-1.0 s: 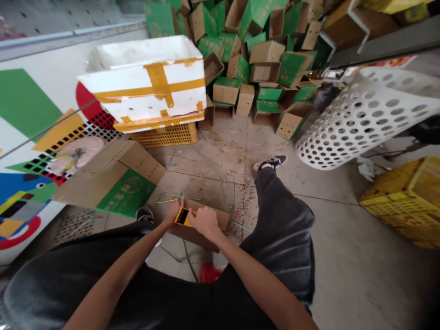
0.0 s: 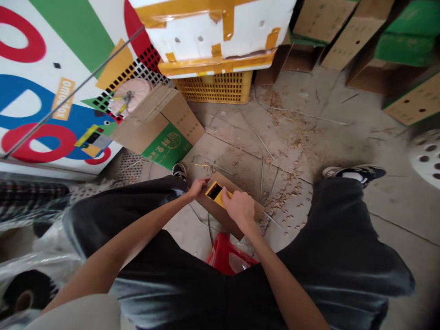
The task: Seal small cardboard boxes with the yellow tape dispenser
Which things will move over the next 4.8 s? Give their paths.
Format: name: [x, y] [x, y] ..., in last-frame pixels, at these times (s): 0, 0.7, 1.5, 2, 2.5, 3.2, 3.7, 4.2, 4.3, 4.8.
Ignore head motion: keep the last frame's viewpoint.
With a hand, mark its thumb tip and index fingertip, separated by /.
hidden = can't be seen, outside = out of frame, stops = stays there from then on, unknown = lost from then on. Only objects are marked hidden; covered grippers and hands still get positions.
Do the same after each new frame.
yellow tape dispenser: [219, 194] [219, 194] [216, 195] [220, 200] [236, 213] [235, 209] [255, 232] [299, 270] [298, 269] [305, 269]
left hand: [207, 183]/[213, 180] [215, 191]/[211, 181] [219, 168]/[219, 171] [216, 169]/[214, 172] [219, 175]/[221, 169] [238, 184]/[237, 185] stops
right hand: [225, 189]/[235, 199] [223, 189]/[235, 199] [221, 190]/[232, 200] [225, 199]/[238, 207] [241, 211]/[252, 219] [232, 205]/[246, 217] [252, 229]/[267, 240] [298, 269]/[316, 280] [295, 262]/[311, 272] [309, 268]/[312, 276]

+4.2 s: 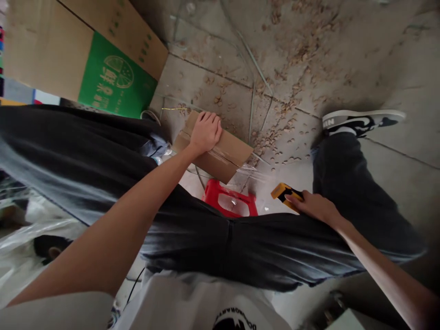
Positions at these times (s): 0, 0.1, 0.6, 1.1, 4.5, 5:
yellow tape dispenser: [288, 196] [288, 195] [294, 195] [284, 192] [325, 38] [312, 60]
left hand: [223, 123]/[222, 125] [222, 123]/[221, 125] [221, 123]/[220, 125] [221, 124]/[220, 125] [218, 151]/[203, 126] [199, 140]/[185, 138]
right hand: [288, 196]/[302, 201] [285, 191]/[299, 196] [298, 194]/[299, 199] [285, 189]/[293, 193] outside/[339, 46] [357, 16]/[329, 84]

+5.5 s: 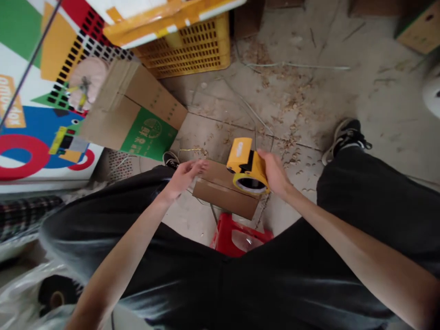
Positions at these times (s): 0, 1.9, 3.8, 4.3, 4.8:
yellow tape dispenser: [247, 167] [223, 188] stops
left hand: [205, 163]/[209, 165] [174, 153]/[178, 165] unknown
right hand: [259, 150]/[256, 169] [231, 179]/[242, 190] [230, 180]/[239, 190] [229, 179]/[237, 190] [219, 182]/[233, 187]

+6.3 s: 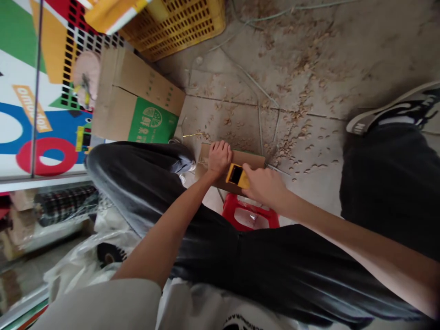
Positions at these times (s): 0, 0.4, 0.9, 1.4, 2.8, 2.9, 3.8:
yellow tape dispenser: [239, 177] [268, 181] [264, 183] [273, 188] [299, 185] [284, 182] [334, 130]
left hand: [229, 147]/[229, 149] [235, 154]/[239, 147] [255, 153]/[252, 155] [256, 152]/[253, 156] stops
right hand: [247, 188]/[249, 170] [271, 191]/[273, 175] [269, 192]/[271, 176] [278, 196]/[274, 176] [300, 192]/[299, 177] [285, 188]/[288, 177] [312, 141]/[325, 129]

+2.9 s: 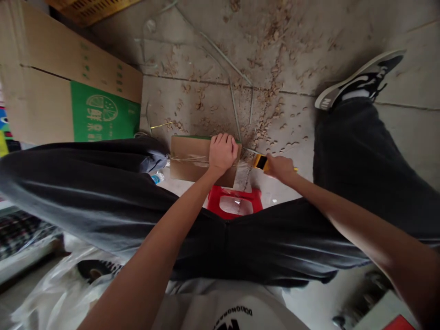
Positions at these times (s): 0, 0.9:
yellow tape dispenser: [265, 163] [310, 106]
right hand: [266, 169]/[269, 158] [289, 121]/[302, 106]

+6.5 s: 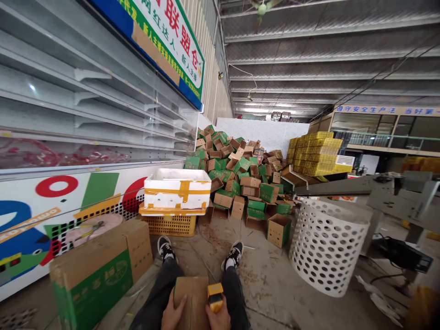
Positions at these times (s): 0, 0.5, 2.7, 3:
small brown cardboard box: [190, 303] [187, 317] hidden outside
right hand: [209, 306]/[218, 295] [209, 305]/[218, 296] [217, 293]/[223, 294] [209, 293]/[215, 291]

